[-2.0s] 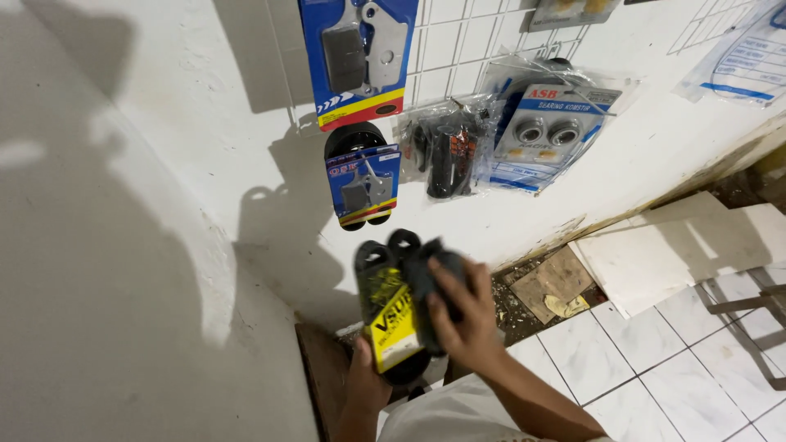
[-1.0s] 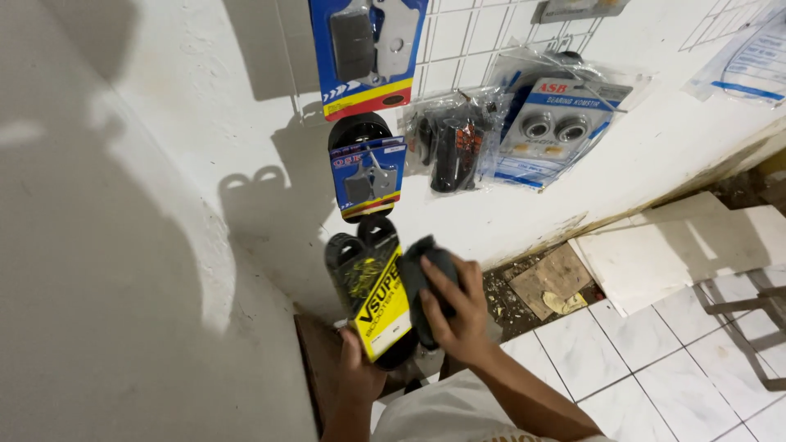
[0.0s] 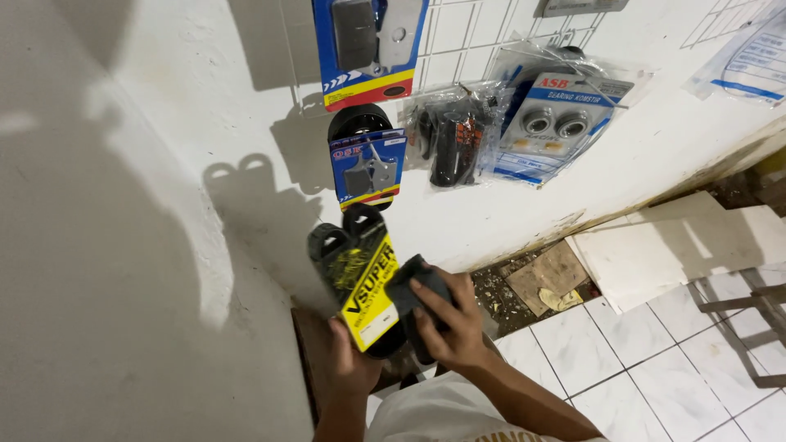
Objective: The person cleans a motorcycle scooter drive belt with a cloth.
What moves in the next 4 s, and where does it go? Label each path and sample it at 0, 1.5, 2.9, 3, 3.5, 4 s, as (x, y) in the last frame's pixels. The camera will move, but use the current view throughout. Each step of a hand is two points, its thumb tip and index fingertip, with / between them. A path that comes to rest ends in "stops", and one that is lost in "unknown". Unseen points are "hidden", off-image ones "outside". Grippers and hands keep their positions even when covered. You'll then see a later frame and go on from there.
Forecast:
black scooter drive belt in yellow VSUPER sleeve: (362, 281) (360, 278) (381, 272) (383, 272) (344, 286) (360, 284)
dark gray cloth: (420, 301) (413, 310) (393, 333) (386, 334) (416, 307) (382, 365)
left hand: (331, 321)/(368, 293) (331, 320)/(370, 292) (349, 317)/(392, 301) (348, 316)/(386, 301) (314, 329)/(357, 288) (349, 307)/(341, 279)
right hand: (417, 318)/(409, 295) (416, 318)/(406, 293) (394, 339)/(379, 329) (385, 350)/(371, 336) (420, 330)/(405, 306) (399, 376)/(389, 355)

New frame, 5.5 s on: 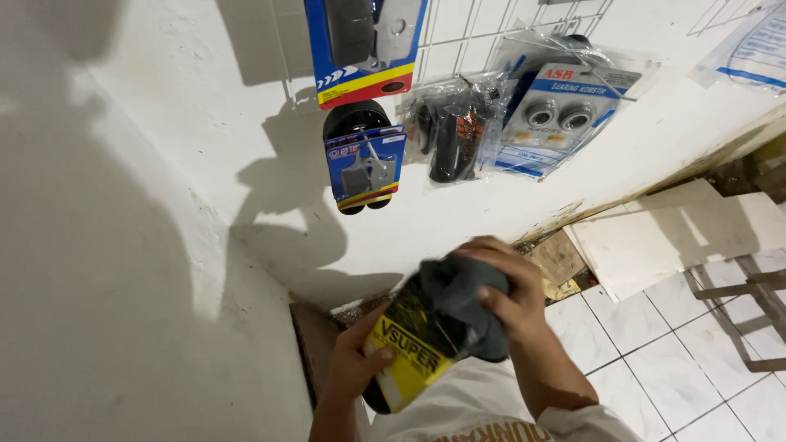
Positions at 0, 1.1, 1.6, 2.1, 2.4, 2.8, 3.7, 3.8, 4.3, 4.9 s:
black scooter drive belt in yellow VSUPER sleeve: (415, 341) (421, 354) (430, 383) (413, 355) (413, 359) (419, 364) (422, 358) (425, 359) (420, 350) (432, 343)
dark gray cloth: (467, 303) (468, 300) (461, 319) (460, 300) (458, 301) (461, 295) (475, 288) (478, 292) (498, 288) (499, 280)
left hand: (391, 345)/(385, 305) (397, 359)/(401, 317) (402, 376)/(412, 337) (392, 358)/(399, 321) (393, 357)/(401, 323) (396, 360)/(401, 325) (401, 357)/(403, 325) (403, 354)/(407, 322) (400, 351)/(398, 317) (407, 352)/(411, 312)
right hand: (480, 293)/(469, 256) (492, 314)/(472, 281) (448, 299)/(427, 284) (486, 316)/(465, 283) (469, 307)/(451, 279) (455, 273)/(426, 262) (489, 310)/(475, 278) (497, 311)/(480, 280) (518, 306)/(509, 264) (517, 296)/(500, 249)

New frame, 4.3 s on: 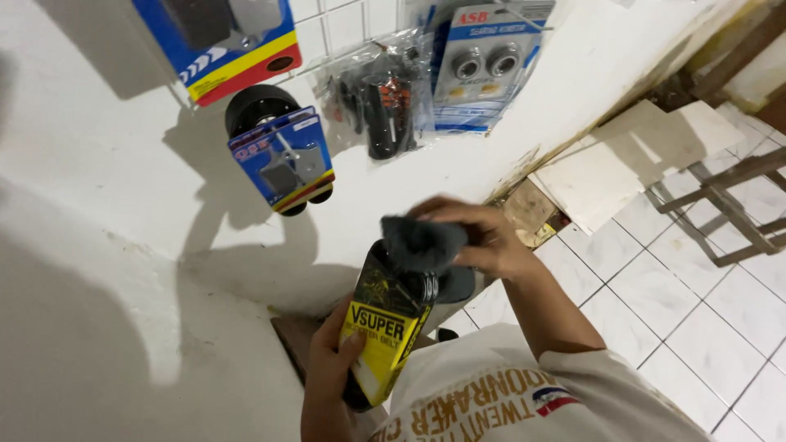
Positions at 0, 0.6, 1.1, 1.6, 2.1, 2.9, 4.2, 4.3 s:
black scooter drive belt in yellow VSUPER sleeve: (383, 324) (392, 315) (396, 320) (401, 333) (407, 335) (386, 294) (364, 270) (374, 298)
dark gray cloth: (426, 248) (433, 239) (437, 243) (423, 246) (414, 227) (431, 234) (372, 337) (380, 271)
left hand: (362, 331)/(356, 297) (366, 330)/(366, 289) (364, 324)/(365, 298) (368, 330)/(372, 304) (368, 334)/(371, 307) (349, 308)/(360, 291) (345, 308)/(365, 285) (353, 311)/(368, 282)
right hand: (451, 261)/(431, 220) (454, 251)/(428, 207) (459, 252)/(433, 218) (425, 234)/(396, 225) (420, 210)/(402, 201) (442, 261)/(433, 230) (403, 343)/(377, 315) (405, 299)/(386, 265)

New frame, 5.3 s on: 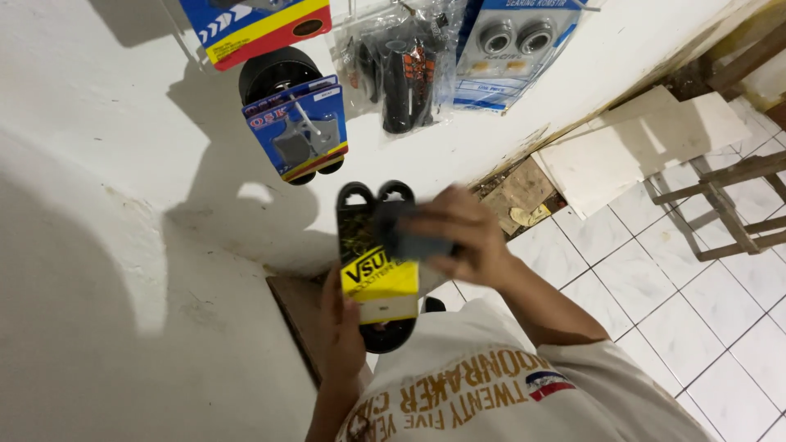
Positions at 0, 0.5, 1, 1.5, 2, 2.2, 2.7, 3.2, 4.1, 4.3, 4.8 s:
black scooter drive belt in yellow VSUPER sleeve: (377, 266) (383, 268) (377, 271) (385, 261) (379, 255) (390, 270) (394, 272) (394, 275) (378, 268) (366, 256) (358, 253)
dark gray cloth: (405, 233) (408, 233) (392, 247) (381, 277) (370, 286) (387, 215) (388, 218) (393, 220) (388, 229) (375, 305) (373, 318)
left hand: (347, 299)/(342, 267) (360, 306)/(343, 271) (341, 323)/(337, 273) (344, 315)/(346, 267) (335, 332)/(344, 265) (343, 335)/(353, 264) (352, 347)/(356, 274) (355, 349)/(361, 274) (322, 344)/(344, 268) (309, 339)/(335, 266) (312, 334)/(328, 267)
right hand: (416, 267)/(405, 233) (415, 269)/(406, 235) (410, 277)/(394, 248) (390, 287)/(382, 266) (387, 285)/(370, 279) (397, 246)/(390, 208) (394, 251)/(388, 213) (398, 252)/(394, 212) (399, 269)/(385, 247) (395, 304)/(382, 283) (394, 312)/(377, 298)

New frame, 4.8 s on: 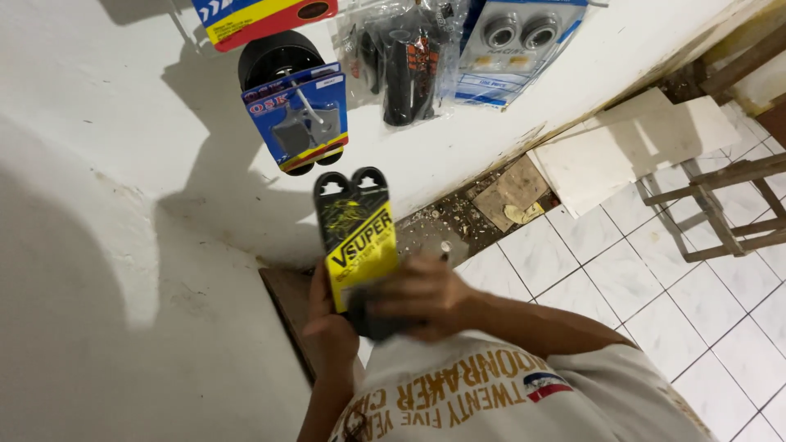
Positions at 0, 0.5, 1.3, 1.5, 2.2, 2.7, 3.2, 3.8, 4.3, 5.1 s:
black scooter drive belt in yellow VSUPER sleeve: (359, 246) (365, 247) (371, 258) (342, 244) (368, 262) (383, 263) (387, 261) (381, 252) (381, 249) (374, 262)
dark gray cloth: (375, 313) (383, 313) (408, 220) (385, 320) (407, 258) (413, 218) (407, 202) (369, 280) (362, 296) (383, 218)
left hand: (311, 327)/(327, 260) (313, 325)/(331, 260) (298, 310)/(338, 256) (282, 310)/(322, 254) (303, 315)/(334, 263) (337, 320)/(341, 268) (347, 318)/(347, 263) (342, 326)/(342, 261) (343, 324)/(346, 263) (305, 352)/(337, 258)
right hand: (395, 307)/(379, 292) (394, 313)/(384, 299) (414, 260)/(408, 218) (398, 321)/(387, 302) (418, 293)/(407, 267) (406, 262)/(407, 238) (410, 247)/(406, 210) (386, 285)/(374, 260) (384, 295)/(373, 269) (390, 262)/(379, 225)

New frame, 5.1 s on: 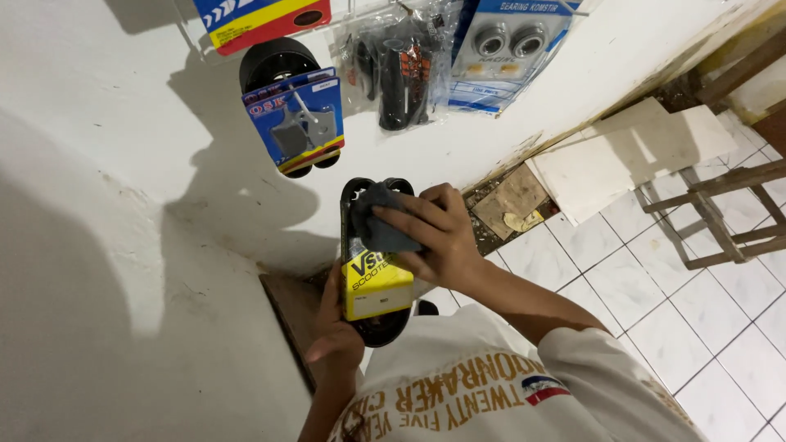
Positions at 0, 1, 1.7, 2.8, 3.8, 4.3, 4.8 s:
black scooter drive belt in yellow VSUPER sleeve: (376, 263) (367, 247) (354, 246) (357, 244) (363, 257) stops
dark gray cloth: (383, 219) (366, 323) (363, 342) (365, 291) (398, 246) (407, 243) (402, 238)
left hand: (307, 349)/(340, 260) (324, 284)/(367, 266) (315, 286)/(362, 259) (321, 290)/(354, 265) (321, 288)/(352, 267) (320, 287)/(349, 268) (317, 287)/(346, 264)
right hand: (391, 262)/(379, 225) (384, 321)/(362, 320) (385, 338)/(360, 329) (390, 298)/(372, 277) (405, 273)/(394, 239) (415, 267)/(403, 235) (414, 273)/(400, 236)

